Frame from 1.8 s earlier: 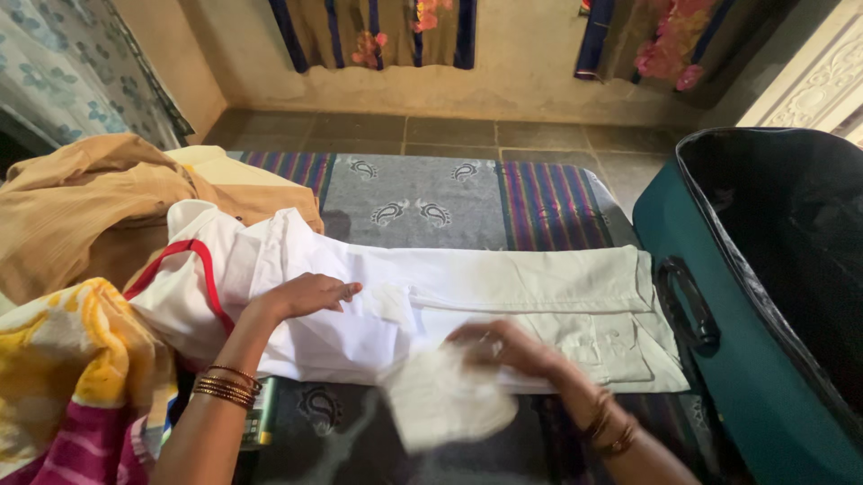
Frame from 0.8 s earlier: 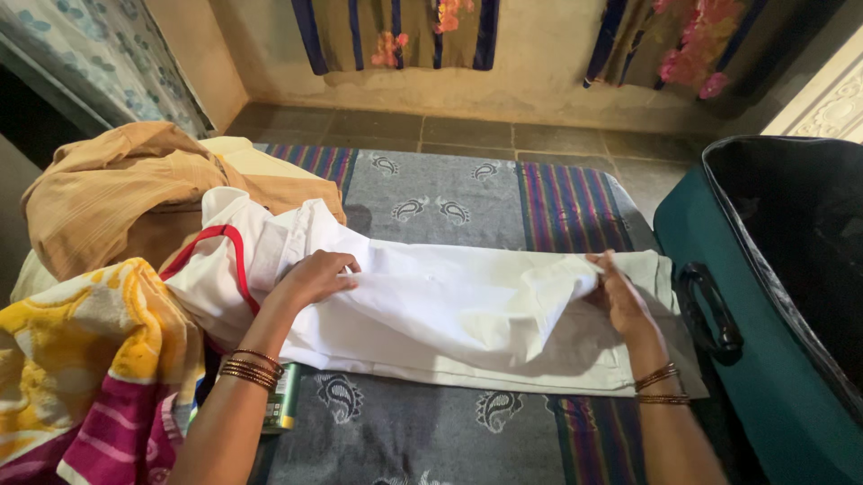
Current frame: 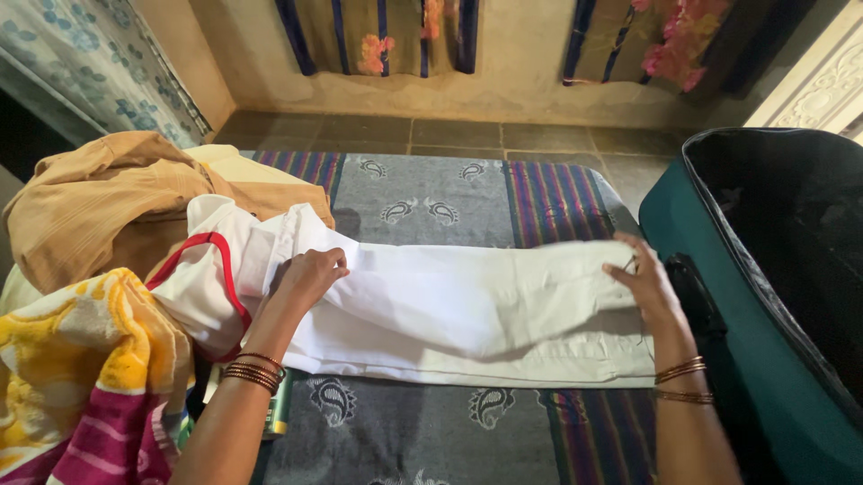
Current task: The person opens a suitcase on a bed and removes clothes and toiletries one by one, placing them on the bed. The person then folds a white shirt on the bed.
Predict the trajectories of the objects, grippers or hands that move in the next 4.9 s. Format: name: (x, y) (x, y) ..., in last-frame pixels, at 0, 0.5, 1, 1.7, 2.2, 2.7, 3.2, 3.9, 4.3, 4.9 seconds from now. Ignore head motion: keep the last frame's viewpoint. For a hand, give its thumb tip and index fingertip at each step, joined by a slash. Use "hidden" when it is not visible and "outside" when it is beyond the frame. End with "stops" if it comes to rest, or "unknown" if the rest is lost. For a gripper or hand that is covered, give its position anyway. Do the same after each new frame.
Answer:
white collared shirt: (465, 310) (461, 312) (463, 316) (463, 316) (477, 315) (467, 313) (467, 312) (523, 313) (432, 290) (426, 302)
left hand: (348, 268)/(341, 267) (417, 316)/(421, 289) (363, 252)/(399, 251) (340, 274)/(325, 237) (459, 308)/(447, 267) (467, 328)/(459, 293) (466, 327)/(463, 292) (547, 340)/(541, 304) (540, 380)/(543, 351) (502, 389)/(495, 371)
right hand: (603, 268)/(615, 239) (592, 236)/(594, 209) (452, 238)/(453, 213) (449, 320)/(449, 290) (557, 301)/(565, 274) (616, 305)/(660, 289) (631, 284)/(645, 275) (679, 222)/(682, 212) (426, 237)/(431, 209) (442, 259)/(445, 229)

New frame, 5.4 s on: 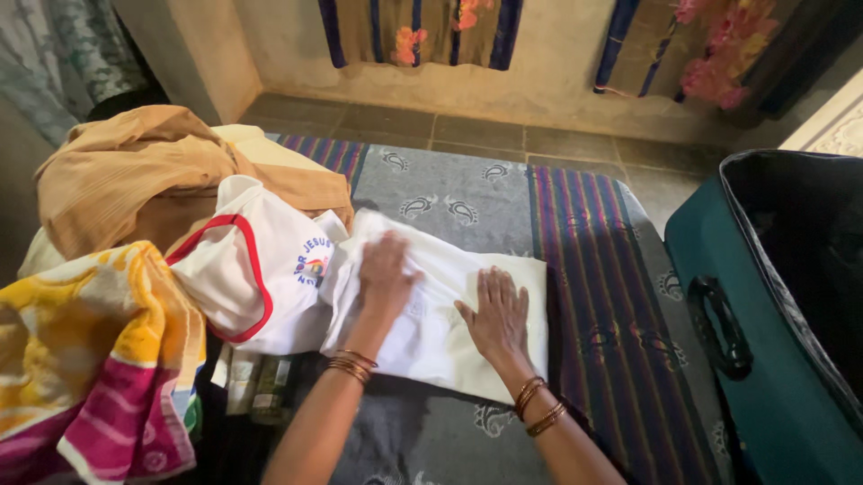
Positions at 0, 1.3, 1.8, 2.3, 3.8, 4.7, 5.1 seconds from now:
white collared shirt: (438, 310) (436, 312) (434, 317) (434, 319) (490, 322) (487, 324) (489, 316)
left hand: (422, 269)/(402, 236) (429, 273)/(418, 243) (389, 255)/(371, 226) (473, 313)/(457, 278) (447, 261)/(424, 235) (510, 297)/(512, 269) (507, 302)/(504, 277)
right hand: (461, 304)/(485, 273) (483, 292)/(498, 267) (505, 290)/(526, 268) (534, 322)/(552, 293) (575, 282)/(594, 264) (586, 326)/(605, 318) (590, 331)/(583, 323)

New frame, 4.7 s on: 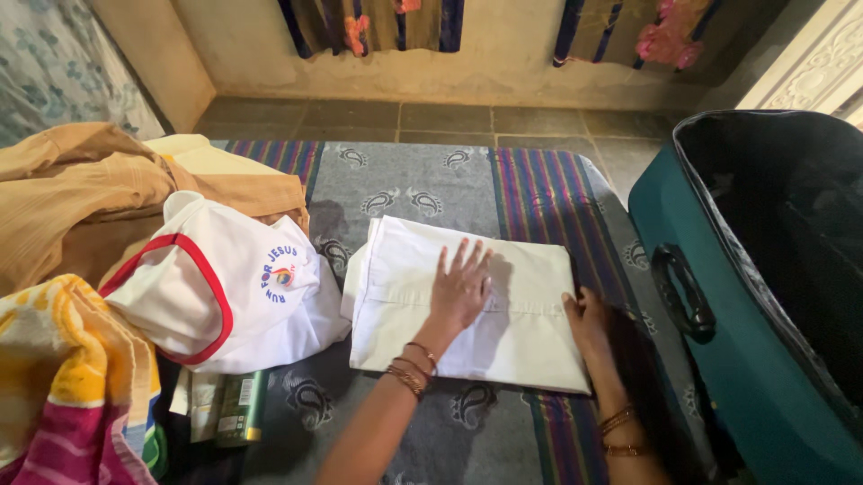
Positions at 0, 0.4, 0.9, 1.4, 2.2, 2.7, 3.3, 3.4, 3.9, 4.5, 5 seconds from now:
white collared shirt: (465, 307) (465, 299) (417, 292) (415, 285) (411, 305) (411, 301) (413, 298) (414, 298) (408, 295) (406, 289) (464, 219)
left hand: (483, 279)/(482, 250) (481, 284)/(476, 258) (460, 360)/(462, 334) (424, 308)/(430, 297) (415, 265)/(407, 239) (395, 246)/(388, 229) (386, 241)/(378, 226) (387, 241)/(378, 225) (384, 242)/(376, 225) (403, 298)/(389, 264) (385, 282)/(388, 267)
right hand: (564, 298)/(583, 288) (565, 303)/(559, 296) (443, 274)/(452, 248) (375, 299)/(386, 263) (409, 296)/(425, 256) (412, 269)/(430, 240) (424, 244)/(435, 224) (435, 244)/(452, 223) (394, 325)/(413, 280) (433, 284)/(440, 273) (489, 273)/(466, 242)

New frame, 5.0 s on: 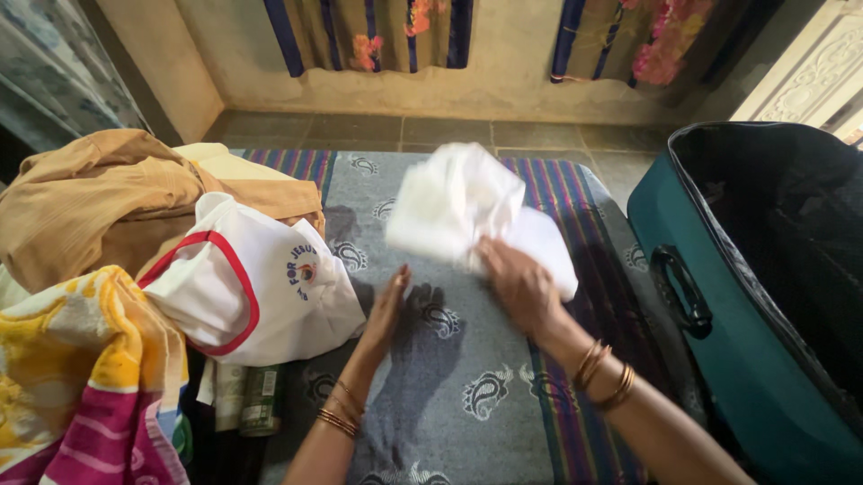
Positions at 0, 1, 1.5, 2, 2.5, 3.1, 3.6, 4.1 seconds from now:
white collared shirt: (475, 222) (478, 305) stops
left hand: (397, 285)/(399, 271) (454, 279)/(460, 269) (463, 285)/(463, 273) (480, 285)/(477, 279) (481, 282)/(482, 276) (479, 293)/(479, 281) stops
right hand: (499, 275)/(477, 245) (494, 280)/(491, 264) (494, 285)/(492, 278) (491, 296)/(493, 287) stops

